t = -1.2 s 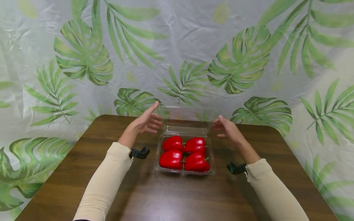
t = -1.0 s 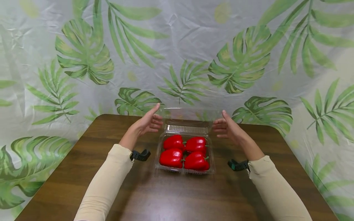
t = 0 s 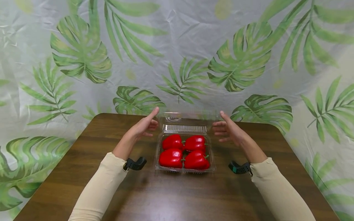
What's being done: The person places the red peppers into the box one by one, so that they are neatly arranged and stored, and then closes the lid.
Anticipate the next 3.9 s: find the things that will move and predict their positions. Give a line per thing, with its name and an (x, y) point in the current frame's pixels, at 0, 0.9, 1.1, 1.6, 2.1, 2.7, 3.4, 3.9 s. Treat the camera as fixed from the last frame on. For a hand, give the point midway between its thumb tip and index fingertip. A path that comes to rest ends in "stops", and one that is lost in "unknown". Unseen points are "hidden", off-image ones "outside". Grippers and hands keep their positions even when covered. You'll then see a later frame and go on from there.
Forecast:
clear plastic clamshell box lid: (188, 121) (188, 131) (188, 135) (187, 142) (185, 147) stops
left hand: (161, 116) (162, 132) (162, 137) (162, 144) (161, 152) (161, 151) (162, 160) (161, 160)
right hand: (218, 119) (220, 132) (220, 138) (216, 148) (214, 157) (215, 155) (215, 159) (215, 166)

